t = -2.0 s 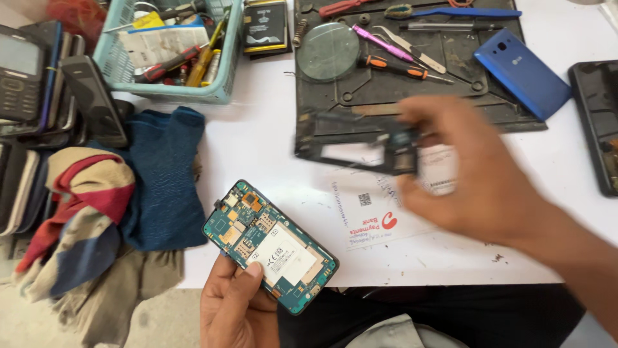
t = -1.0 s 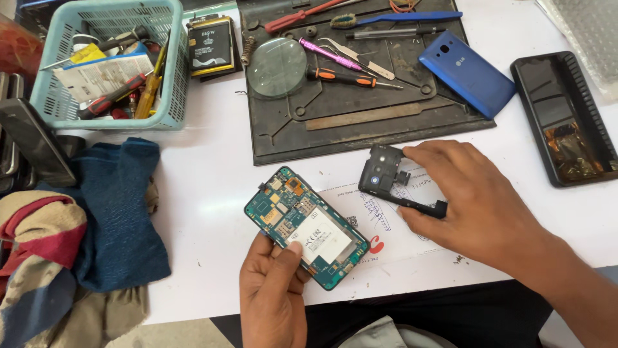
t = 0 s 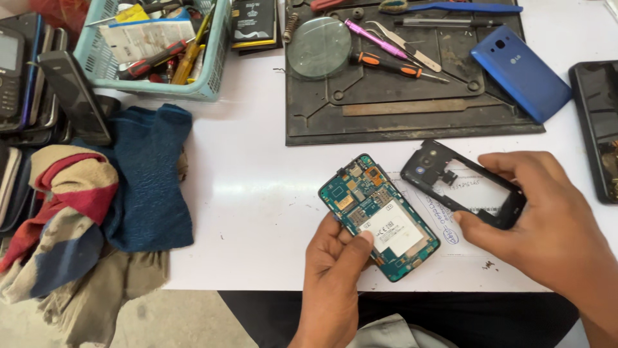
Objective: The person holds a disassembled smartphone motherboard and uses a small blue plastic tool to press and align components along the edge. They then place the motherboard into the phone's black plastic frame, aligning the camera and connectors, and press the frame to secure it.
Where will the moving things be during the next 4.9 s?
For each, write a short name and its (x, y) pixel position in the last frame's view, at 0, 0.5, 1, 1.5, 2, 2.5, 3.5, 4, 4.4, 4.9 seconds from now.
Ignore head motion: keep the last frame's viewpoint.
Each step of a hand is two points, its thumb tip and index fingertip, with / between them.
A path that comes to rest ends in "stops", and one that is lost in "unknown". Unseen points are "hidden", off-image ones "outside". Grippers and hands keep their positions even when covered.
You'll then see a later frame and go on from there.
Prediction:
opened smartphone with green motherboard: (379, 217) (388, 213) (387, 214) (392, 215) (396, 213) (403, 217) (404, 218) (406, 219) (414, 231) (421, 240)
black plastic phone frame: (462, 186) (516, 167) (507, 192) (415, 214) (430, 207) (444, 206) (423, 211) (480, 183) (497, 185) (483, 183)
left hand: (366, 232)/(370, 205) (377, 229)/(383, 205) (373, 229)/(378, 203) (332, 215)/(386, 210) (332, 214)/(393, 210) (340, 219)/(402, 214) (339, 222)/(399, 215) (342, 221)/(402, 216) (377, 228)/(404, 221) (415, 255)/(417, 228)
right hand: (462, 220)/(492, 164) (564, 179)/(512, 169) (555, 206)/(485, 192) (417, 260)/(454, 195) (434, 250)/(478, 194) (443, 248)/(490, 198) (427, 253)/(471, 200) (510, 225)/(506, 190) (492, 216)/(530, 182) (481, 202)/(501, 170)

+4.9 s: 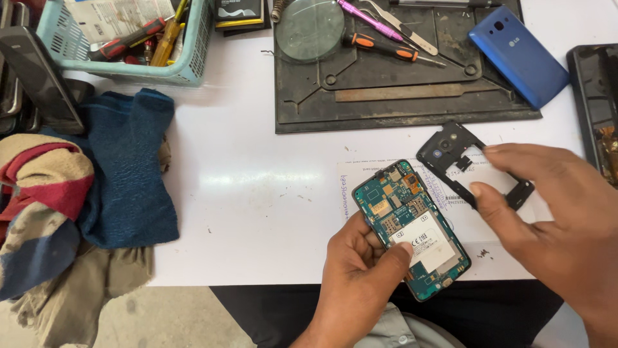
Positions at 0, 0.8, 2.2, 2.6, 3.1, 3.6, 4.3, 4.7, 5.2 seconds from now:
opened smartphone with green motherboard: (411, 230) (423, 239) (388, 242) (394, 242) (401, 242) (408, 242) (411, 243) (419, 243) (425, 240)
tiny camera module with flex connector: hidden hidden (375, 153) (410, 145) (435, 201) (424, 208) (432, 196) (405, 193) (407, 197)
left hand: (406, 246)/(408, 219) (421, 250)/(426, 224) (384, 258)/(386, 230) (387, 260)/(391, 230) (396, 261)/(400, 228) (405, 262)/(405, 225) (408, 263)/(408, 223) (417, 262)/(413, 224) (429, 261)/(426, 225)
right hand: (471, 191)/(492, 159) (410, 200)/(407, 167) (380, 165)/(381, 149) (424, 149)/(412, 140) (451, 206)/(437, 190) (444, 220)/(434, 199) (449, 207)/(438, 183) (416, 203)/(413, 187) (417, 200)/(415, 182)

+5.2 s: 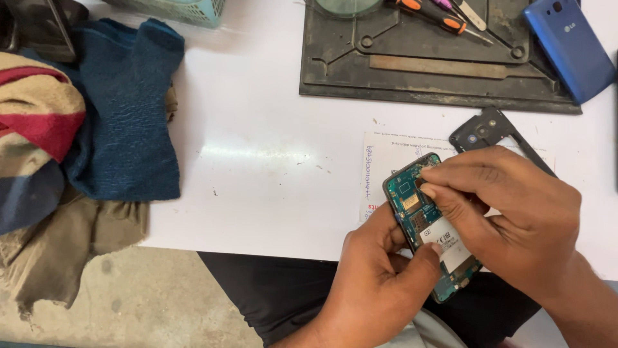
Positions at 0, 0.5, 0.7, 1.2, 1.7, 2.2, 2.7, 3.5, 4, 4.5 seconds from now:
opened smartphone with green motherboard: (431, 227) (434, 228) (434, 228) (436, 229) (449, 243) (447, 248) (449, 253) (448, 253) (408, 236) (379, 209)
curved metal tweezers: (467, 11) (467, 11) (467, 11) (467, 11) (467, 11) (467, 11) (467, 11) (467, 11) (467, 11) (454, 1)
tiny camera module with flex connector: (421, 181) (424, 181) (423, 181) (424, 185) (442, 197) (444, 201) (448, 206) (447, 205) (402, 188) (399, 174)
left hand: (433, 248)/(433, 213) (436, 250)/(439, 213) (436, 250)/(438, 214) (436, 250)/(437, 218) (446, 264)/(453, 232) (443, 272)/(454, 240) (445, 275)/(458, 240) (446, 276)/(454, 246) (398, 252)/(396, 217) (365, 211)/(374, 194)
right hand: (432, 185)/(433, 166) (435, 184)/(435, 165) (434, 187)/(434, 168) (439, 197)/(433, 174) (472, 170)/(461, 152) (466, 216)/(456, 191) (473, 228)/(458, 203) (463, 225)/(460, 201) (510, 91)/(516, 76) (447, 7)/(465, 5)

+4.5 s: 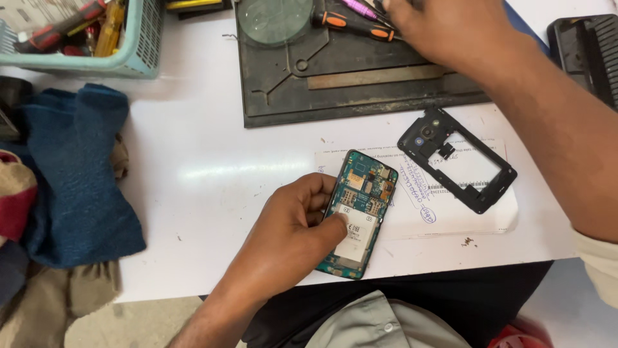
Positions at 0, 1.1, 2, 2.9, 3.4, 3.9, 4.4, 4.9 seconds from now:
opened smartphone with green motherboard: (356, 215) (341, 178) (333, 187) (318, 190) (318, 190) (317, 189) (318, 190) (324, 187)
curved metal tweezers: (384, 7) (499, 105) (464, 160) (449, 167) (451, 167) (452, 165) (484, 101) (503, 116)
tiny camera module with flex connector: (370, 177) (366, 154) (369, 177) hidden hidden hidden hidden hidden
left hand: (342, 220)/(351, 200) (345, 214)/(319, 141) (345, 213)/(334, 150) (349, 197)/(349, 185) (350, 196)/(349, 185) (349, 194)/(349, 184) (350, 196)/(352, 184) (356, 193)/(358, 183)
right hand: (389, 7)/(407, 1) (485, 116)/(480, 101) (449, 170)/(446, 149) (430, 183)/(426, 166) (432, 182)/(429, 164) (434, 178)/(430, 161) (511, 118)/(499, 117) (473, 148)/(453, 139)

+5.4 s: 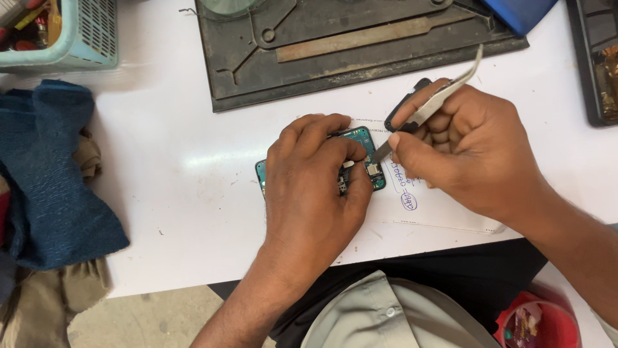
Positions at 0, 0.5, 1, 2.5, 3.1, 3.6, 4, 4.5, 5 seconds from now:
curved metal tweezers: (432, 106) (435, 114) (438, 122) (439, 124) (444, 128) (444, 129) (447, 122) (443, 124) (448, 135)
right hand: (397, 143)/(395, 130) (393, 144)/(395, 135) (393, 150)/(395, 139) (392, 149)/(395, 143) (394, 152)/(400, 145) (395, 155)/(400, 146) (400, 147)/(403, 141) (396, 149)/(400, 141) (399, 158)/(405, 149)

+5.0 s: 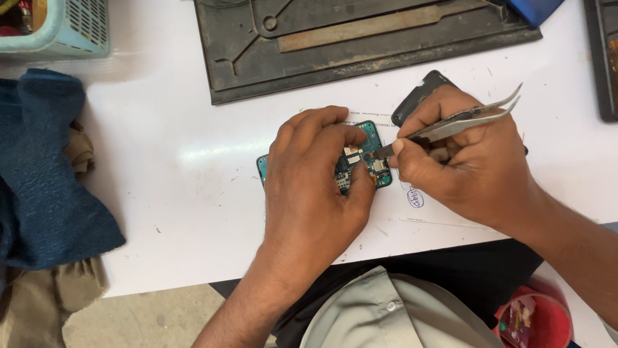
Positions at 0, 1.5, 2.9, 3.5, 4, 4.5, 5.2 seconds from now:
opened smartphone with green motherboard: (323, 161) (324, 159) (344, 170) (385, 151) (378, 182) (356, 166) (342, 156)
black plastic phone frame: (441, 118) (441, 118) (441, 118) (441, 118) (441, 118) (456, 124) (454, 131)
curved metal tweezers: (452, 126) (487, 67) stops
tiny camera module with flex connector: (367, 157) (364, 147) (370, 132) (404, 99) (372, 128) (335, 117) (308, 115)
left hand: (358, 169)/(356, 141) (314, 211)/(254, 108) (352, 212)/(264, 148) (371, 231)/(304, 153) (365, 202)/(364, 174) (348, 188)/(348, 156) (340, 177)/(336, 145)
right hand: (400, 151)/(406, 141) (495, 77)/(497, 44) (374, 200)/(349, 215) (414, 180)/(397, 190) (417, 190)/(400, 201) (454, 166)/(481, 111) (454, 169)/(486, 101)

